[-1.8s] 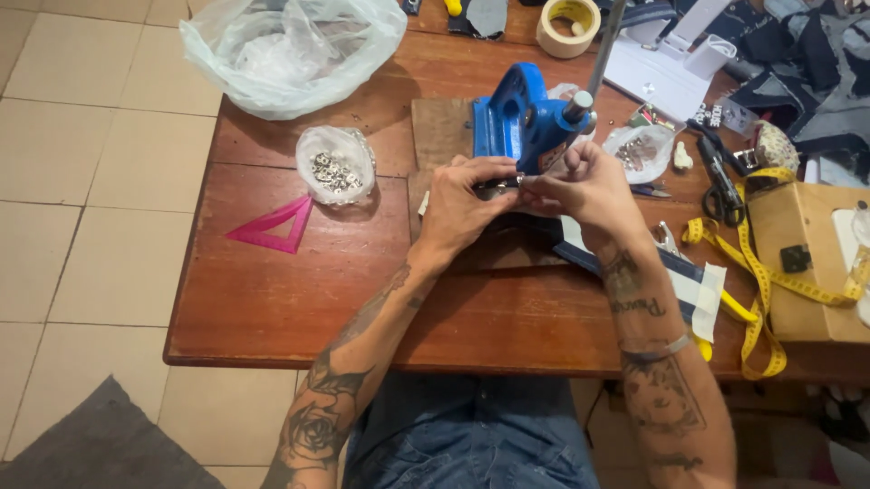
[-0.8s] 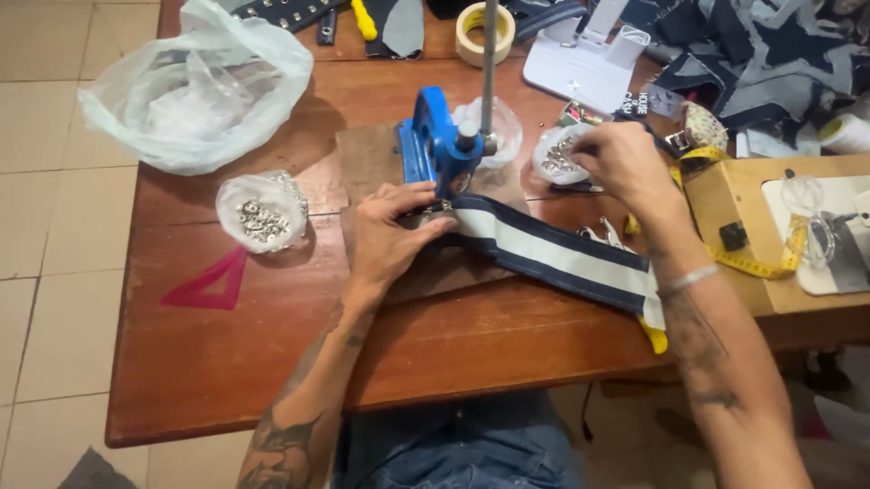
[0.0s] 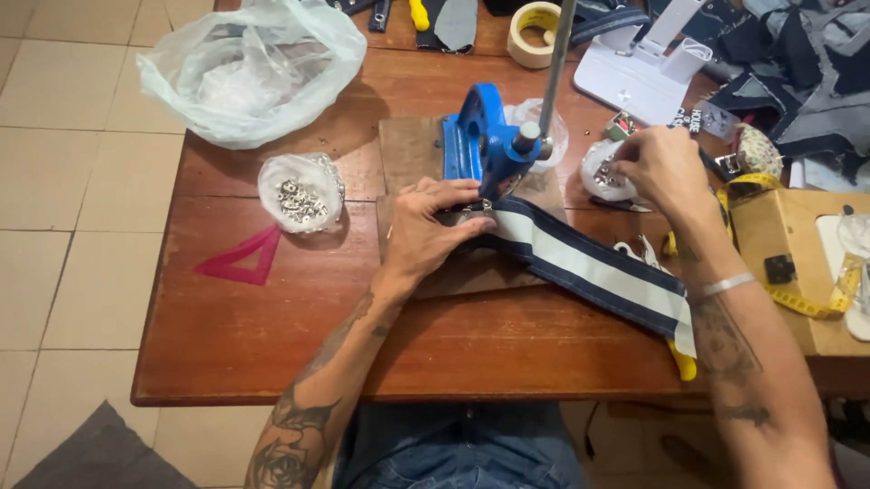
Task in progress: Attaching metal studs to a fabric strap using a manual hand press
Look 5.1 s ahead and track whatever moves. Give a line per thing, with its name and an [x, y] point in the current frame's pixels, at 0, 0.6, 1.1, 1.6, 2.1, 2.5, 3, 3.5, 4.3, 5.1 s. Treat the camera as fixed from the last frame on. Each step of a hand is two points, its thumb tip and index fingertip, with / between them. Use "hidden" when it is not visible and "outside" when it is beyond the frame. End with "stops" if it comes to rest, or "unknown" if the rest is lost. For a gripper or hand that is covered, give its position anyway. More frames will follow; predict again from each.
left hand: [491, 222]/[484, 195] [491, 219]/[485, 193] [486, 220]/[484, 193] [486, 219]/[486, 194] [487, 219]/[485, 195] [485, 220]/[484, 196] [473, 205]/[485, 203] [480, 206]/[486, 197] [480, 224]/[487, 200] [480, 223]/[488, 199]
right hand: [614, 164]/[613, 156] [525, 211]/[530, 185] [505, 207]/[510, 177] [499, 203]/[501, 171] [500, 205]/[494, 161] [497, 199]/[492, 162] [512, 195]/[510, 180] [513, 220]/[512, 193] [511, 216]/[509, 186] [508, 215]/[497, 206]

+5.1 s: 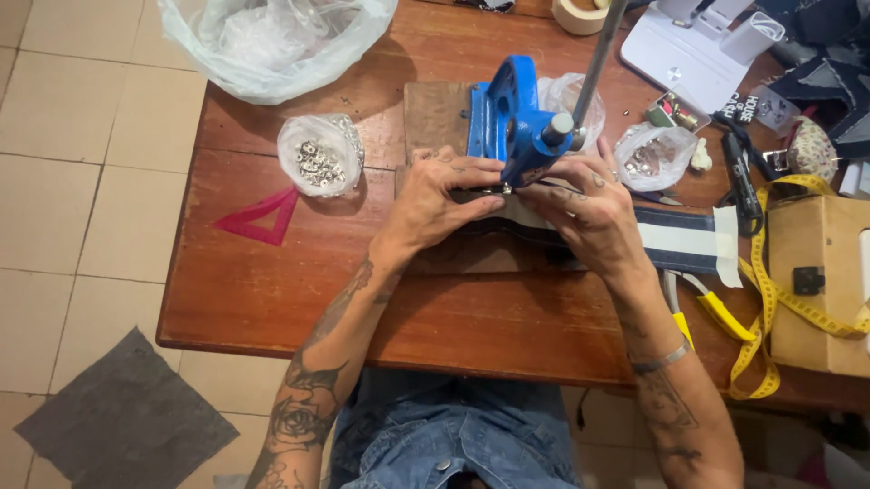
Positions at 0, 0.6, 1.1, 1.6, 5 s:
navy denim strap with white stripe: [544, 221] [546, 222] [553, 218] [556, 217] [561, 213]
metal lever of the blue hand press: [602, 52] [602, 52] [602, 52] [659, 67] outside

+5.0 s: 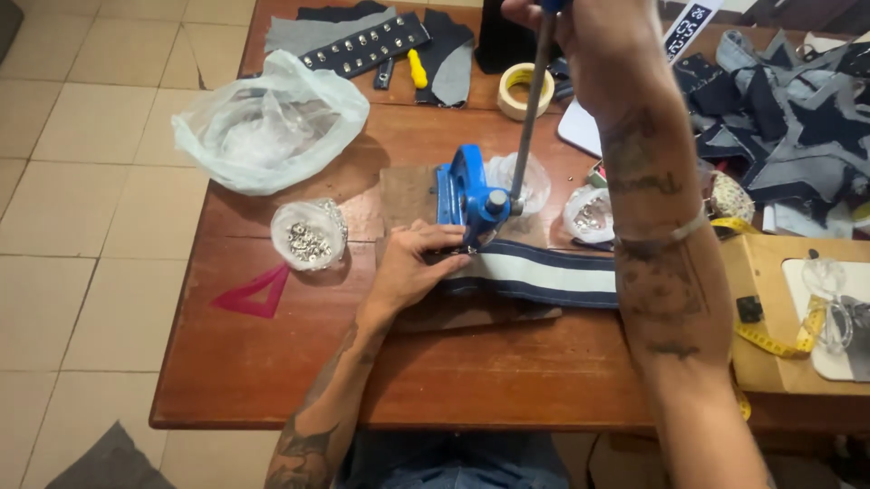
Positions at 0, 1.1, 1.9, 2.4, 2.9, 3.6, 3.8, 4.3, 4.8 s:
navy denim strap with white stripe: [517, 269] [493, 278] [508, 321] [521, 316] [526, 319] stops
metal lever of the blue hand press: [534, 98] [520, 163] stops
left hand: [471, 257]/[471, 240] [462, 246]/[458, 237] [458, 300]/[441, 291] [453, 309]/[446, 301] [446, 299]/[443, 306] [455, 319]/[444, 302] [450, 330]/[448, 299] [412, 313]/[413, 291] [431, 323]/[432, 307]
right hand: outside [467, 245]/[471, 241] [483, 306]/[497, 297] [538, 203]/[536, 197] [500, 204]/[507, 198] [498, 196]/[513, 200] [514, 197]/[517, 195] [530, 185]/[514, 181] [554, 192]/[549, 180]

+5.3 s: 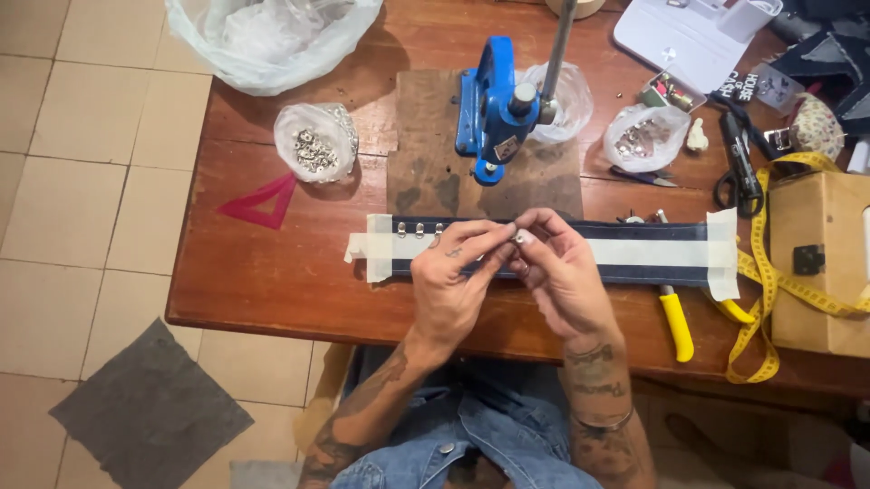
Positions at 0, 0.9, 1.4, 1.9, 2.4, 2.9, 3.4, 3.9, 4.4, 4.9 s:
navy denim strap with white stripe: [560, 253] [560, 253] [560, 253] [560, 253] [546, 245] [546, 251] [550, 257] [548, 255] [546, 248] [549, 209]
small silver metal stud: [519, 238] [500, 260] [488, 273] [499, 266] hidden hidden hidden hidden hidden hidden
left hand: [510, 247]/[514, 230] [471, 240]/[471, 236] [490, 286]/[486, 273] [469, 274]/[471, 252] [465, 233]/[460, 217] [476, 234]/[469, 225] [479, 237]/[473, 229] [467, 228]/[464, 219] [480, 224]/[477, 213] [495, 161]/[486, 163]
right hand: [522, 239]/[520, 222] [564, 125]/[573, 106] [493, 286]/[495, 273] [504, 267]/[504, 258] [482, 211]/[481, 203] [474, 227]/[477, 219] [481, 239]/[483, 225] [483, 228]/[481, 222] [488, 218]/[488, 207] [484, 159]/[487, 161]

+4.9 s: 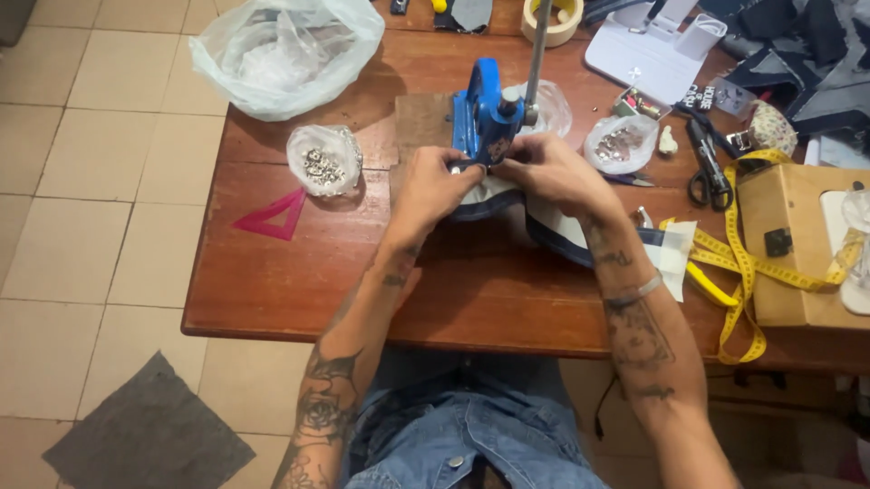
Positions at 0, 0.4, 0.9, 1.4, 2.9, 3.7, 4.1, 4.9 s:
left hand: [485, 171]/[476, 173] [481, 178]/[471, 184] [480, 172]/[470, 138] [484, 177]/[479, 161] [480, 185]/[477, 167] [481, 179]/[480, 162] stops
right hand: [475, 168]/[477, 171] [478, 170]/[488, 171] [486, 171]/[493, 167] [491, 174]/[498, 163] [409, 225]/[396, 214] [491, 173]/[496, 167] [494, 165]/[525, 142] [492, 169]/[495, 154]

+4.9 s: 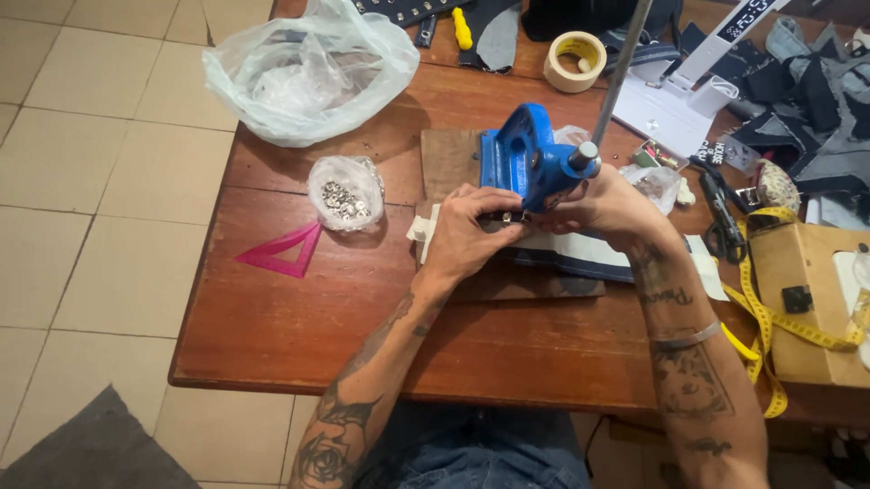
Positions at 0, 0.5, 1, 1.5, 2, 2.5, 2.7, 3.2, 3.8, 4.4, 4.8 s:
right hand: [533, 215]/[535, 199] [586, 215]/[585, 196] [645, 198]/[642, 191] [631, 198]/[627, 192] [655, 183]/[665, 186] [678, 178]/[680, 178] [595, 209]/[596, 211] [536, 220]/[535, 223] [531, 221]/[536, 218] [532, 218]/[535, 213] [535, 217]/[539, 208]

